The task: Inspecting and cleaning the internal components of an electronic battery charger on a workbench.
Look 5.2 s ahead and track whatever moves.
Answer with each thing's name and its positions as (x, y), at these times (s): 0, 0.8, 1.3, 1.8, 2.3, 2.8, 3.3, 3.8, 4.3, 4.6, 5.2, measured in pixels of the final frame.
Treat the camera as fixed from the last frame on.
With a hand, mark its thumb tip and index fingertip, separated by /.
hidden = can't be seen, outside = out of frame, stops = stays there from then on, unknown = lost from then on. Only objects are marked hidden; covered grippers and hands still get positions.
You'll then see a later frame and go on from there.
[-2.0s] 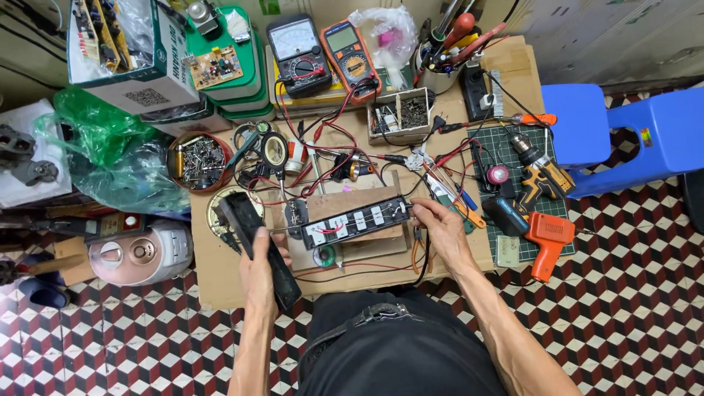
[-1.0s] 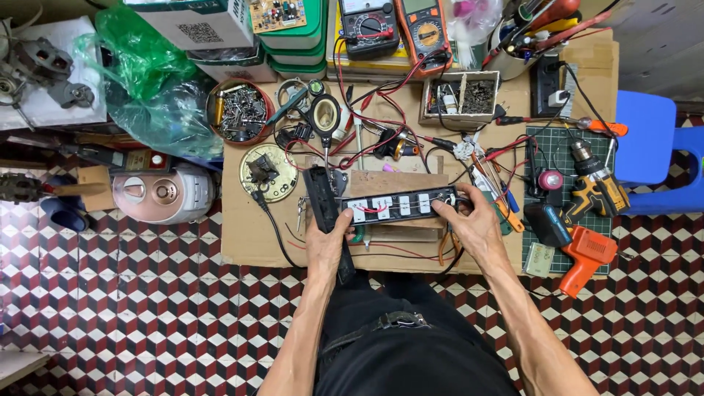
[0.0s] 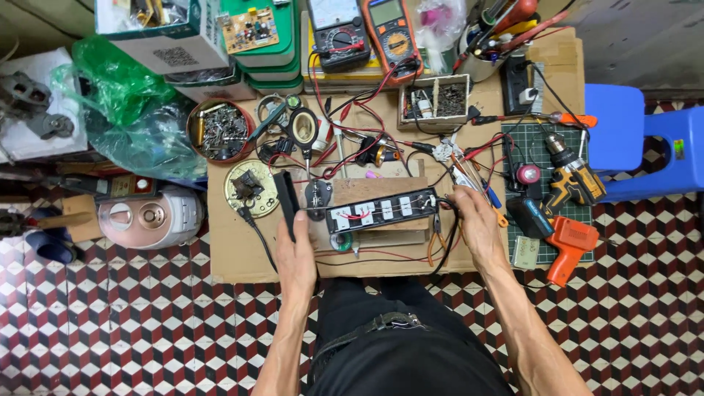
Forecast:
black plastic cover with orange warning label: (290, 215) (396, 210) (396, 208) (390, 210) (383, 209) (387, 208) (377, 233) (319, 243) (279, 307) (261, 353) outside
black power strip body with cord: (382, 211) (399, 216) (398, 215) (392, 216) (387, 215) (387, 214) (376, 237) (320, 248) (282, 310) (257, 351) outside
left hand: (307, 216)/(303, 214) (405, 228)/(410, 185) (387, 233)/(388, 190) (377, 231)/(383, 192) (365, 234)/(365, 193) (351, 229)/(335, 198) (310, 216)/(310, 207) (312, 255)/(315, 236) (260, 337)/(281, 335) outside/(230, 372) outside
right hand: (453, 197)/(455, 189) (473, 206)/(455, 204) (465, 199)/(449, 203) (450, 201)/(443, 197) (448, 199)/(439, 194) (439, 201)/(437, 196) (429, 248)/(424, 234) (381, 251)/(377, 241) (320, 272)/(319, 259) (280, 310)/(273, 289) (203, 356)/(196, 337)

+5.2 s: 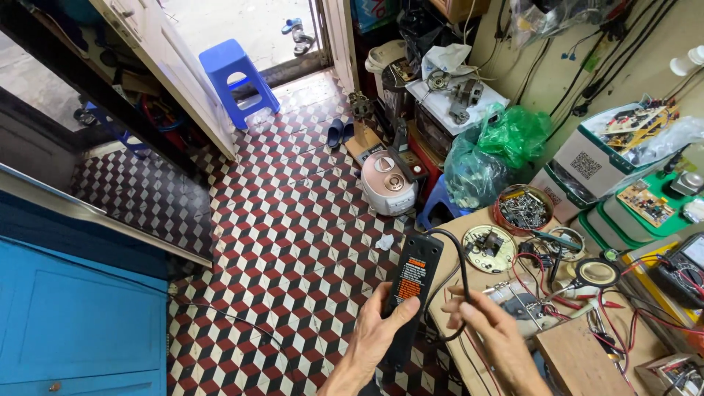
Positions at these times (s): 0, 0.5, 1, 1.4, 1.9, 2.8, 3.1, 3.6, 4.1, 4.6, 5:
black plastic cover with orange warning label: (409, 295) (408, 299) (401, 283) (399, 271) (397, 288) (344, 268) (372, 336) (357, 270) (362, 286) (401, 297) (398, 307)
black power strip body with cord: (412, 297) (410, 299) (404, 282) (402, 270) (400, 285) (343, 271) (371, 339) (357, 273) (361, 289) (400, 301) (397, 311)
left hand: (418, 303)/(413, 296) (413, 293)/(406, 276) (400, 275)/(403, 270) (402, 268)/(400, 260) (381, 295)/(373, 309) (353, 280)/(345, 256) (375, 336)/(372, 307) (364, 286)/(351, 263) (383, 306)/(367, 313) (410, 323)/(377, 278) (402, 337)/(371, 278)
right hand: (466, 307)/(452, 292) (420, 321)/(417, 287) (436, 297)/(430, 290) (416, 317)/(429, 279) (421, 318)/(420, 286) (391, 343)/(392, 337) (394, 283)/(392, 280) (381, 322)/(383, 316) (396, 313)/(388, 313) (406, 308)/(404, 333) (395, 320)/(405, 350)

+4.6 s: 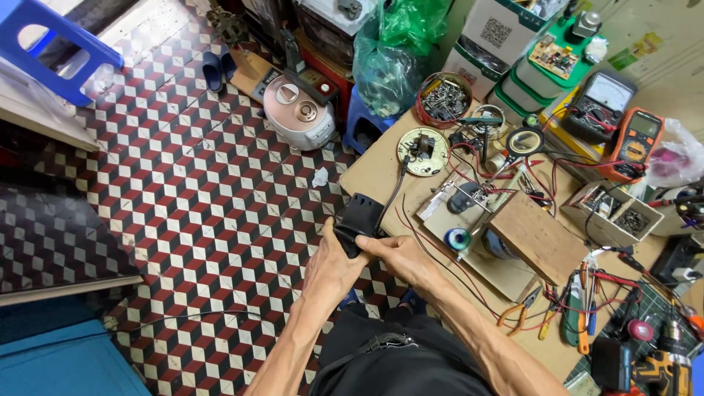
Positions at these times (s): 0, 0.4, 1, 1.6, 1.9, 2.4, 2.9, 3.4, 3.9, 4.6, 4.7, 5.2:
black plastic cover with orange warning label: (354, 229) (356, 240) (341, 279) (286, 283) (274, 333) (231, 240) (238, 202) (256, 200) (261, 202) (275, 182) (284, 172) (379, 136)
black power strip body with cord: (354, 233) (356, 244) (341, 279) (288, 286) (274, 335) (232, 241) (238, 203) (256, 202) (261, 203) (275, 184) (283, 174) (378, 137)
crumpled white tissue: (320, 177) (320, 177) (320, 177) (320, 177) (320, 177) (320, 177) (320, 177) (320, 177) (321, 185) (331, 170) (358, 178) (482, 225)
left hand: (371, 251)/(324, 218) (368, 268)/(317, 222) (357, 281)/(346, 271) (235, 278)/(257, 270) (252, 321)/(263, 323) (243, 226)/(237, 231) (250, 199)/(244, 207) (261, 199)/(258, 208) (267, 201)/(265, 211) (286, 194)/(291, 197) (297, 181)/(302, 187) (406, 137)/(408, 154)
right hand: (362, 240)/(369, 261) (356, 254)/(374, 276) (360, 269)/(353, 262) (316, 299)/(314, 299) (301, 269)/(308, 264) (287, 222)/(288, 231) (276, 247)/(270, 250) (317, 194)/(328, 186) (323, 191)/(327, 189) (326, 180)/(328, 178) (349, 189)/(351, 187) (469, 231)/(470, 225)

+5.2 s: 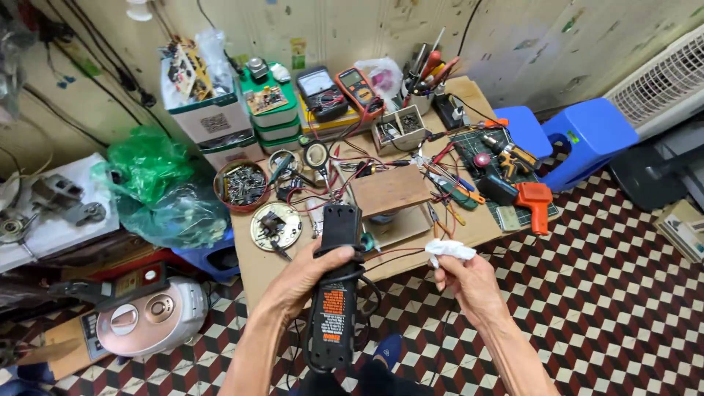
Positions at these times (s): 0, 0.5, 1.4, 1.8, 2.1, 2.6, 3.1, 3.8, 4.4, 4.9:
black plastic cover with orange warning label: (336, 286) (396, 222) (288, 274) (320, 234) (329, 217) (326, 228) stops
black power strip body with cord: (336, 288) (396, 224) (290, 276) (321, 236) (331, 221) (328, 230) stops
crumpled white tissue: (449, 251) (502, 234) (441, 217) (446, 201) (452, 193) (435, 192) (419, 188) (416, 181) (422, 194) (423, 192)
left hand: (348, 253)/(352, 250) (425, 201)/(413, 200) (310, 255)/(292, 254) (333, 244)/(317, 225) (337, 212)/(324, 198) (425, 195)/(424, 195) (412, 190)/(420, 202) (402, 173)/(417, 180) (404, 202)/(411, 207) (421, 205)/(418, 201)
right hand: (442, 259)/(435, 250) (491, 238)/(485, 227) (434, 229)/(428, 218) (435, 217)/(433, 208) (443, 205)/(438, 197) (438, 210)/(431, 198) (435, 205)/(430, 198) (436, 204)/(428, 205) (436, 201)/(434, 197) (439, 202)/(438, 199)

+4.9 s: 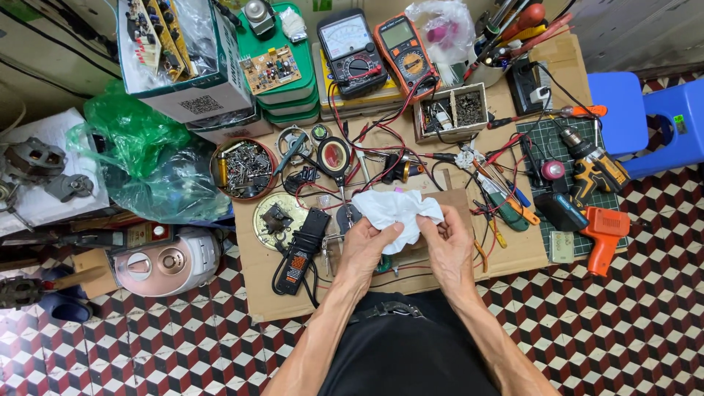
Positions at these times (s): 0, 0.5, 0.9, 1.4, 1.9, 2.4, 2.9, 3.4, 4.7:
crumpled white tissue: (397, 215) (397, 215) (391, 218) (380, 207) (376, 210) (368, 213) (354, 213) (370, 219) (378, 214)
left hand: (399, 227)/(397, 215) (384, 221)/(390, 216) (379, 220)/(383, 217) (387, 216)/(392, 217) (379, 212)/(386, 213) (372, 220)/(376, 211) (358, 222)/(359, 205) (368, 227)/(373, 221) (387, 231)/(387, 211)
right hand: (421, 219)/(421, 211) (425, 216)/(424, 209) (419, 217)/(413, 216) (397, 227)/(398, 212) (398, 219)/(397, 215) (416, 207)/(410, 207) (414, 212)/(411, 212) (403, 220)/(401, 222) (399, 245)/(395, 228)

